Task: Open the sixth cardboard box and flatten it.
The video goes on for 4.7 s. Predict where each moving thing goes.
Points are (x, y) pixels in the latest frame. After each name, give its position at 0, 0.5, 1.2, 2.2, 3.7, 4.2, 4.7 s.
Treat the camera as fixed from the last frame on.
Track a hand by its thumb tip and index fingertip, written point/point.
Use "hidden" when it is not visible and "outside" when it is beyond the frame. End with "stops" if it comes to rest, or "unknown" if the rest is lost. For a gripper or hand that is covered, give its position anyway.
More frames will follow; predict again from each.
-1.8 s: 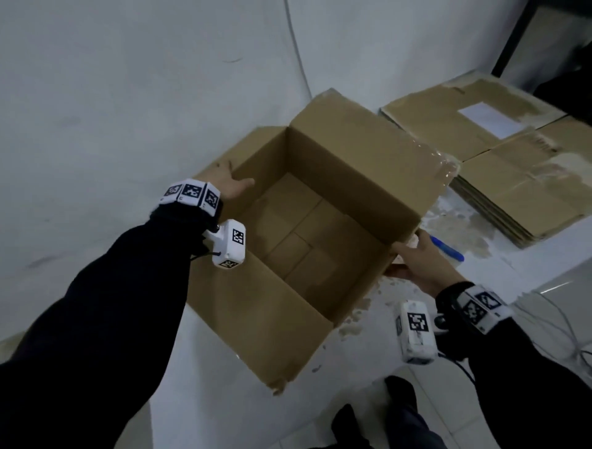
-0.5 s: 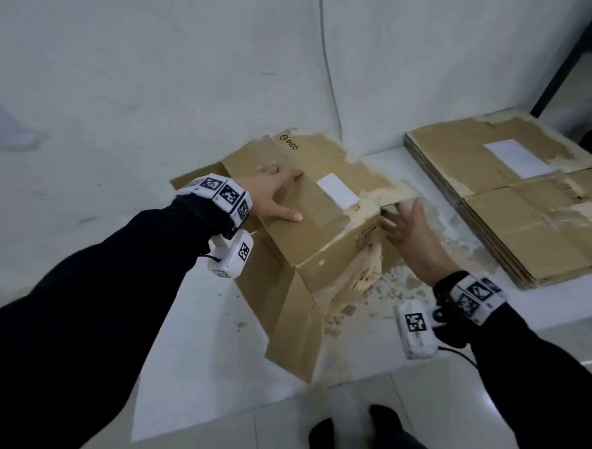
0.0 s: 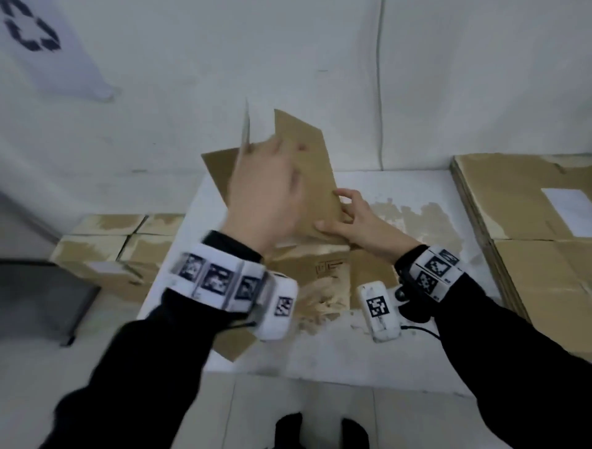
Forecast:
cardboard box with white label: (291, 227) (282, 240) (281, 251) (305, 255) (306, 260) (340, 250) (572, 242)
left hand: (295, 164)/(301, 143) (352, 246)/(315, 200) (314, 290)/(304, 231) (324, 281)/(330, 245) (252, 239)/(236, 242) (266, 225)/(259, 236) (459, 207)/(454, 214)
right hand: (317, 222)/(333, 192) (386, 263)/(391, 272) (362, 191)/(364, 192) (365, 291)/(384, 274) (378, 256)/(394, 258) (440, 243)/(442, 247) outside

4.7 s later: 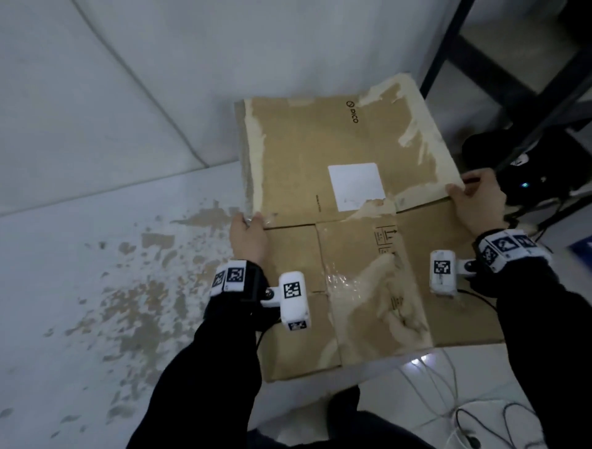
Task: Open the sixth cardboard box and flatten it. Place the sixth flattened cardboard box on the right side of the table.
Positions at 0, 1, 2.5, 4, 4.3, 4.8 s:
cardboard box with white label: (356, 222) (397, 202) hidden hidden hidden hidden
left hand: (253, 212)/(254, 219) (309, 248)/(298, 236) outside outside outside outside
right hand: (453, 185)/(465, 178) (407, 233)/(412, 216) outside outside/(26, 306) outside/(22, 307) outside

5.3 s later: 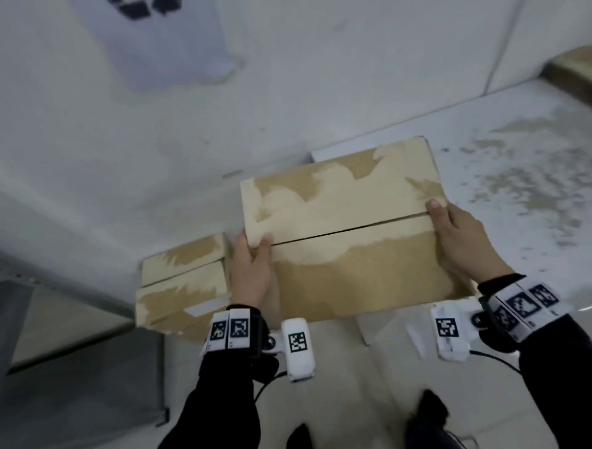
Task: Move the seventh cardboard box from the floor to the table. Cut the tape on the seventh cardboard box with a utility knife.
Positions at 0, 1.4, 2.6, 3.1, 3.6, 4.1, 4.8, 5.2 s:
cardboard box with torn tape marks: (350, 230) (570, 141) outside outside (557, 119) (536, 127) (555, 129) (573, 127)
blue utility knife: hidden outside outside outside (480, 93) (479, 94) outside outside
left hand: (267, 231)/(258, 226) outside/(585, 133) (575, 149)/(556, 157) (568, 135)/(523, 122) (553, 159)/(504, 129) (555, 155)/(498, 130) (543, 158)/(499, 132) (570, 160)/(558, 150)
right hand: (433, 199)/(424, 218) outside outside outside (494, 90)/(484, 93) (493, 85)/(484, 93) outside outside

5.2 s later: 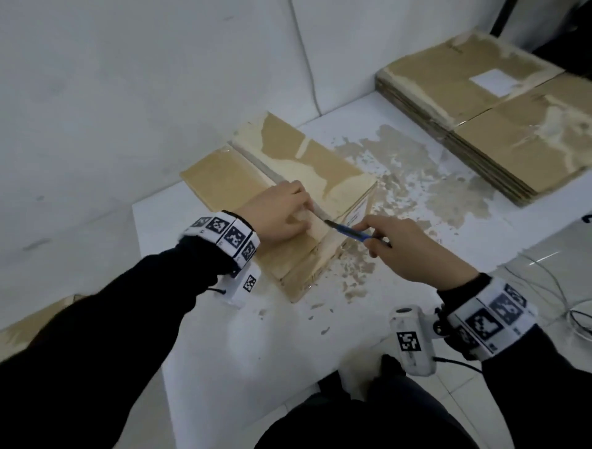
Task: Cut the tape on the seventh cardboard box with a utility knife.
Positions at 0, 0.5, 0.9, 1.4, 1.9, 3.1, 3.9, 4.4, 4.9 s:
cardboard box with torn tape marks: (282, 199) (285, 196) (282, 194) (285, 196) (294, 190) (288, 224) (299, 221) (303, 216) (310, 213)
blue utility knife: (352, 232) (347, 234) (355, 254) (372, 239) (375, 226) (382, 196) (385, 192) (391, 193) (397, 198)
left hand: (311, 223)/(312, 207) (316, 206)/(301, 210) (306, 202)/(296, 208) (299, 211)/(307, 208) (315, 194)/(312, 204) (349, 209)/(324, 199) (366, 215)/(330, 201) (373, 222)/(338, 200) (377, 225)/(345, 201)
right hand: (364, 234)/(351, 234) (362, 239)/(351, 235) (373, 254)/(358, 255) (375, 243)/(362, 235) (383, 228)/(358, 220) (391, 207)/(382, 207) (397, 187)/(382, 193) (399, 187)/(389, 195) (402, 193)/(394, 202)

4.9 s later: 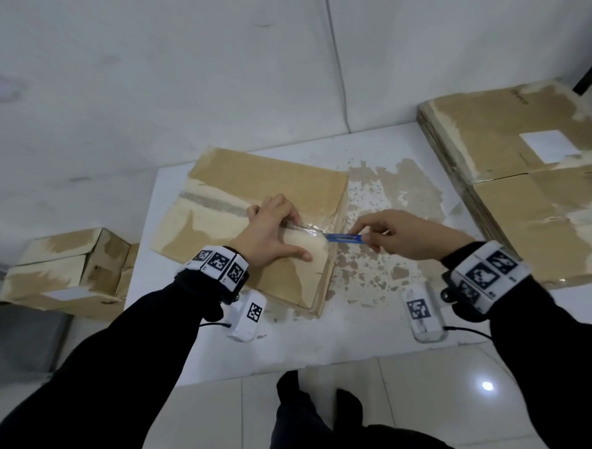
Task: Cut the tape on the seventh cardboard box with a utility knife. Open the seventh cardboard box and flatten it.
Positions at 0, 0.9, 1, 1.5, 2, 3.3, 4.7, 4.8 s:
cardboard box with torn tape marks: (257, 225) (258, 214) (258, 215) (260, 215) (256, 225) (240, 222) (204, 225) (211, 216)
blue utility knife: (344, 238) (352, 236) (359, 227) (390, 249) hidden (393, 281) stops
left hand: (314, 257)/(301, 225) (300, 200)/(303, 211) (301, 195)/(306, 208) (303, 185)/(298, 209) (250, 236)/(260, 238) (221, 261)/(214, 214) (207, 229)/(214, 171) (195, 238)/(207, 177)
right hand: (359, 234)/(349, 240) (363, 242)/(350, 235) (368, 234)/(355, 226) (401, 260)/(391, 252) (320, 212)/(313, 197) (321, 217)/(344, 211) (319, 218)/(297, 225) (329, 194)/(287, 197)

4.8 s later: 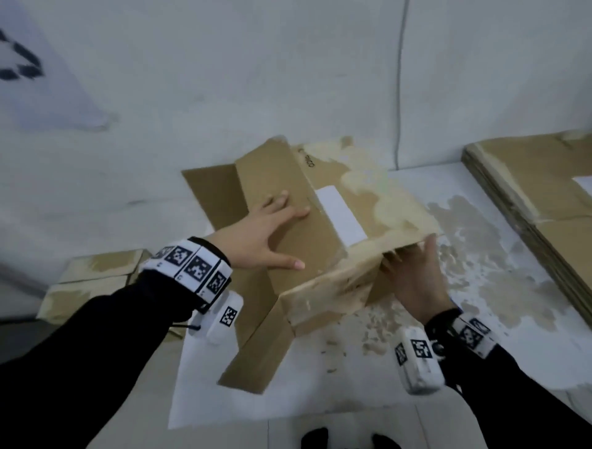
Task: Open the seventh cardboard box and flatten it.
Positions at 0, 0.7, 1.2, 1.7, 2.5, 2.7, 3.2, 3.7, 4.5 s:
cardboard box with torn tape marks: (310, 245) (293, 250) (322, 267) (320, 258) (335, 268) (332, 267) (333, 263) (335, 269) (337, 263)
left hand: (305, 266)/(308, 209) (368, 225)/(332, 211) (380, 304)/(334, 231) (379, 291)/(337, 229) (355, 292)/(346, 249) (353, 296)/(354, 260) (305, 255)/(294, 249) (328, 237)/(323, 217) (267, 242)/(256, 247)
right hand: (427, 230)/(379, 230) (385, 238)/(387, 239) (362, 213)/(370, 191) (417, 180)/(415, 175) (411, 294)/(427, 275) (347, 307)/(350, 285) (369, 257)/(374, 247) (335, 236)/(338, 219) (417, 232)/(421, 221)

